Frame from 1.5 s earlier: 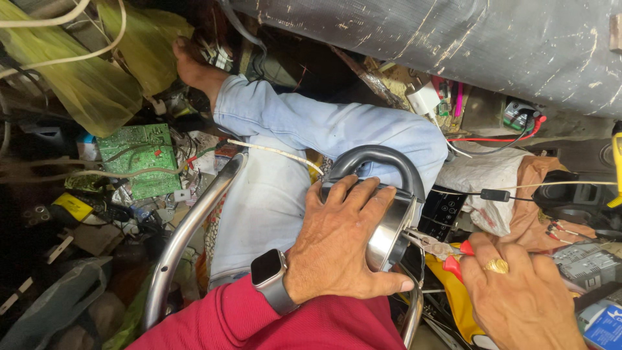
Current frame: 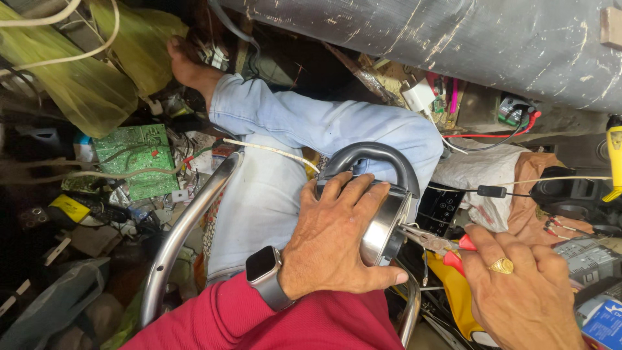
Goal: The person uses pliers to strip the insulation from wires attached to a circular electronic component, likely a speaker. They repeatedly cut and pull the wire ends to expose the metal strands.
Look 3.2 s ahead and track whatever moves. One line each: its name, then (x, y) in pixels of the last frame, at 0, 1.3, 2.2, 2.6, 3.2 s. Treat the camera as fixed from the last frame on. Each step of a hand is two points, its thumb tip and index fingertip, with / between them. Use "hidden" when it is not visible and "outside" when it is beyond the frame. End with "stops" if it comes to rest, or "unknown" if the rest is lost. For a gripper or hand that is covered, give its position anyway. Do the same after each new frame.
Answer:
red-handled pliers: (443, 248) (456, 264) (445, 249) (447, 264) (442, 260)
right hand: (456, 264)/(475, 250) (480, 302)/(459, 272) (463, 275)/(471, 256) (482, 303)/(456, 290) (475, 305)/(469, 265)

